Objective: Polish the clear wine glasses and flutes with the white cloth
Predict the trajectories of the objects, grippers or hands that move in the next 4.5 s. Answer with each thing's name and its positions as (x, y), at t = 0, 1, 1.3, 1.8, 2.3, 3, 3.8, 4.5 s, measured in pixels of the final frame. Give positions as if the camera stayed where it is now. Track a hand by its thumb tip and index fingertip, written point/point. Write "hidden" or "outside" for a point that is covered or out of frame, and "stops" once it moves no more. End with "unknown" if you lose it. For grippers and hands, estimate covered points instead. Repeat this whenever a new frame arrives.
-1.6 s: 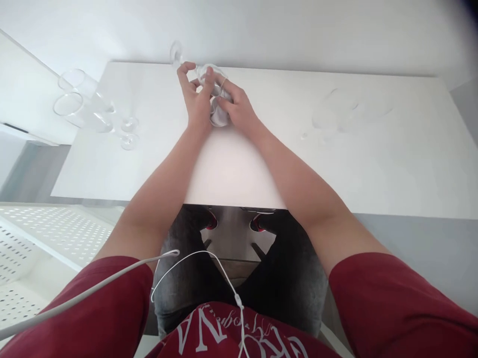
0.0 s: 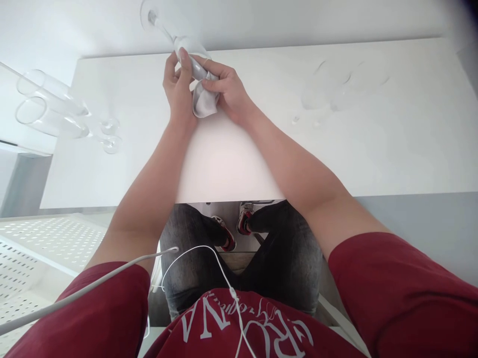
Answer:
white cloth: (202, 92) (207, 81) (210, 79) (211, 87) (219, 85) (211, 89) (219, 90) (236, 67)
clear wine glass: (187, 54) (188, 46) (191, 50) (191, 49) (193, 55) (189, 51) (194, 63) (212, 72)
left hand: (181, 52)/(191, 55) (185, 50)/(191, 45) (187, 55)/(191, 47) (184, 49)/(189, 43) (204, 61)/(191, 40) (195, 56)/(185, 41) (204, 58)/(199, 47) (216, 78)/(207, 59)
right hand: (202, 82)/(189, 58) (207, 72)/(201, 56) (212, 73)/(201, 60) (216, 69)/(202, 51) (212, 59)/(207, 54) (203, 65)/(200, 59) (207, 68)/(207, 65) (238, 49)/(227, 37)

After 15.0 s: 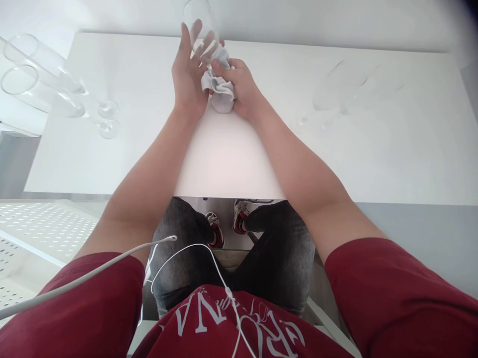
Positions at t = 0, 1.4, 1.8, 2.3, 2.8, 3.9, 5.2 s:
white cloth: (219, 82) (218, 85) (218, 84) (221, 81) (221, 79) (230, 64) (241, 71)
clear wine glass: (204, 37) (196, 47) (198, 44) (205, 39) (205, 40) (189, 36) (200, 35)
left hand: (187, 28)/(202, 22) (184, 30)/(187, 21) (187, 34)/(190, 23) (190, 39)/(197, 29) (191, 36)/(198, 29) (194, 38)/(185, 47) (207, 44)/(188, 20)
right hand: (209, 60)/(210, 73) (207, 62)/(217, 67) (209, 61)/(217, 64) (211, 57)/(218, 60) (213, 56)/(218, 61) (229, 38)/(230, 55) (251, 18)/(236, 63)

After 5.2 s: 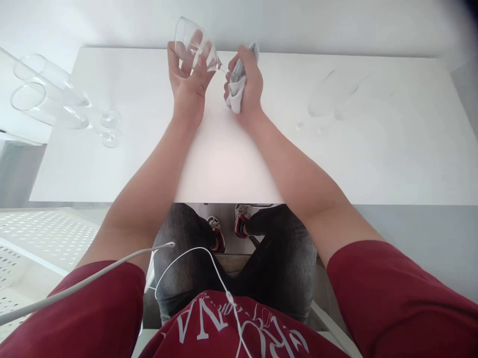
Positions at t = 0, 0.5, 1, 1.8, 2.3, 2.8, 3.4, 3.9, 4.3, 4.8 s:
white cloth: (238, 82) (238, 88) (239, 89) (216, 95) (209, 105) (224, 107) (210, 110) (209, 105) (221, 145) (290, 172)
clear wine glass: (199, 51) (199, 49) (201, 50) (186, 44) (188, 42) (198, 45) (196, 53) (199, 54) (219, 101) (319, 134)
left hand: (206, 59)/(188, 38) (206, 58)/(193, 47) (205, 58)/(191, 42) (179, 42)/(179, 27) (192, 50)/(173, 21) (189, 46)/(195, 27) (209, 64)/(185, 28) (204, 73)/(189, 33) (186, 56)/(188, 50) (201, 61)/(212, 69)
right hand: (246, 34)/(234, 75) (244, 46)/(233, 78) (246, 40)/(229, 78) (214, 56)/(213, 86) (201, 69)/(200, 90) (208, 68)/(207, 97) (204, 97)/(204, 100) (206, 108)/(206, 102) (219, 148)/(216, 133) (285, 171)/(281, 156)

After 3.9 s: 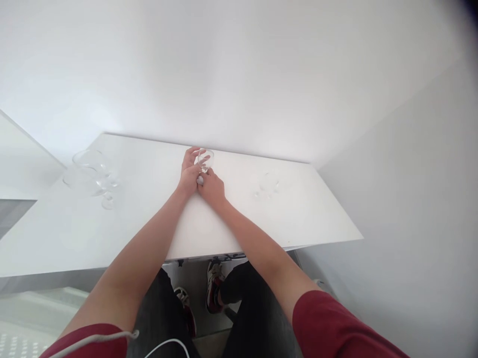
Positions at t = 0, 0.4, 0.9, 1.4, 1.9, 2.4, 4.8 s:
white cloth: (201, 180) (209, 206) (257, 225) (267, 220) (267, 226) (116, 214) (198, 169)
clear wine glass: (205, 162) (214, 184) (267, 203) (283, 202) stops
clear champagne flute: (84, 182) (84, 182) (84, 182) (84, 182) (84, 182) (84, 182) (191, 160)
left hand: (204, 168)/(199, 151) (194, 158)/(195, 155) (201, 159)/(206, 162) (209, 164)/(213, 168) (205, 161)/(209, 163) (197, 160)/(200, 163) unknown
right hand: (200, 182)/(199, 177) (207, 208)/(205, 198) (253, 224)/(250, 214) (266, 220)/(268, 210) (267, 224)/(268, 215) (110, 216)/(92, 182) (197, 176)/(189, 160)

